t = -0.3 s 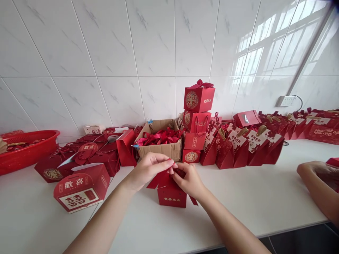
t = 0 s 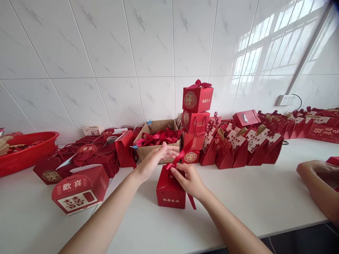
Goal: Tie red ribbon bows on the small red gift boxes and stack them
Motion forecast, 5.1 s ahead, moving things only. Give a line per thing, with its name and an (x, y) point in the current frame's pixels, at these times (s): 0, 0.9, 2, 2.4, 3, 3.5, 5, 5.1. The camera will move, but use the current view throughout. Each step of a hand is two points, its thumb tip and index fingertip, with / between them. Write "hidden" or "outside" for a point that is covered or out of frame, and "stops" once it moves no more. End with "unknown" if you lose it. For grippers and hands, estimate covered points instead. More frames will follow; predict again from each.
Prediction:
small red gift box with gold emblem: (172, 188) (171, 191) (170, 192) (168, 193) (165, 194) (167, 193) (168, 196) (168, 198)
red satin ribbon: (174, 165) (172, 169) (169, 173) (167, 169) (170, 174) (174, 178) (170, 184) (170, 185)
left hand: (168, 145)/(179, 152) (170, 171)/(168, 171) (166, 173)/(167, 174) (167, 173)/(164, 171) (167, 174)/(167, 176) (168, 175)/(168, 177) (164, 179)/(167, 182) (163, 179)/(166, 183)
right hand: (172, 169)/(173, 180) (173, 169)/(179, 170) (169, 175)/(171, 183) (170, 171)/(169, 180) (174, 171)/(173, 168) (191, 172)/(182, 160) (181, 177)/(169, 182) (181, 178)/(166, 184)

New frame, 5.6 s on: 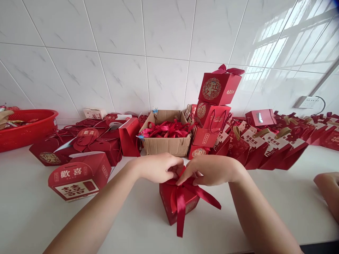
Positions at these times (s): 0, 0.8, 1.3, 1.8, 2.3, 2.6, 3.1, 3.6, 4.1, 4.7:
red satin ribbon: (182, 185) (187, 189) (187, 185) (188, 181) (189, 178) (187, 178) (187, 180) (187, 178) (185, 179) (186, 181)
left hand: (172, 177)/(178, 180) (178, 179)/(182, 181) (179, 177)/(179, 179) (179, 179)/(177, 180) (186, 174)/(176, 177) (183, 179)/(169, 178) (182, 176)/(166, 181) (182, 175)/(165, 181) (182, 177)/(165, 182) (182, 176)/(167, 184)
right hand: (197, 180)/(176, 189) (198, 183)/(177, 191) (198, 177)/(183, 183) (197, 176)/(183, 180) (200, 174)/(182, 177) (198, 173)/(183, 177) (196, 175)/(186, 172) (194, 169)/(183, 168) (190, 173)/(186, 173) (190, 173)/(180, 177)

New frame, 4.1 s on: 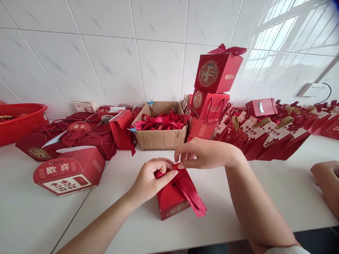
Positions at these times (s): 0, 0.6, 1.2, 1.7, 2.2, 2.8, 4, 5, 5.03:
small red gift box with gold emblem: (175, 194) (174, 195) (172, 191) (172, 191) (172, 190) (169, 193) (165, 180) (162, 181) (162, 181)
red satin ribbon: (178, 174) (179, 175) (176, 170) (175, 169) (176, 170) (173, 170) (169, 159) (166, 165) (166, 165)
left hand: (175, 171)/(156, 177) (175, 170)/(159, 179) (171, 167)/(155, 174) (171, 167)/(152, 175) (173, 173)/(152, 175) (170, 168)/(150, 173) (162, 157)/(150, 167) (157, 152)/(152, 170) (157, 152)/(152, 170)
right hand: (182, 167)/(179, 167) (183, 167)/(172, 171) (183, 161)/(180, 164) (181, 159)/(174, 161) (182, 159)/(170, 165) (181, 159)/(172, 164) (178, 149)/(166, 153) (166, 162)/(163, 163) (165, 162)/(164, 164)

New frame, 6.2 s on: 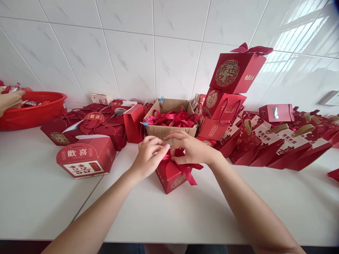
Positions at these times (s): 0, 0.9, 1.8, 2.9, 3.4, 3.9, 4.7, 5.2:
small red gift box with gold emblem: (172, 173) (171, 174) (179, 137) (247, 29) (252, 29) (258, 30) stops
red satin ribbon: (176, 159) (174, 160) (187, 115) outside outside outside stops
left hand: (169, 146)/(165, 159) (154, 139)/(163, 147) (159, 142)/(163, 150) (172, 151)/(171, 155) stops
right hand: (175, 160)/(174, 160) (187, 163)/(177, 148) (201, 150)/(204, 94) (257, 7)/(271, 9) (280, 7)/(264, 26) (306, 9)/(284, 27) (332, 28)/(285, 50) (323, 26)/(284, 46)

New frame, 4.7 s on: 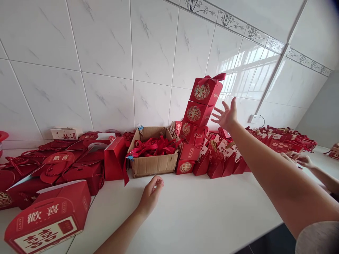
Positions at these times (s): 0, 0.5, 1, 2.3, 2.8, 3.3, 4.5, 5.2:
left hand: (163, 181)/(162, 187) (162, 180)/(162, 186) (162, 179)/(162, 186) (171, 199)/(173, 195) (172, 201)/(173, 205) stops
right hand: (236, 98)/(222, 101) (233, 97)/(221, 100) (232, 97)/(221, 100) (217, 204)/(212, 204) (213, 207)/(208, 208) (209, 210)/(206, 216) stops

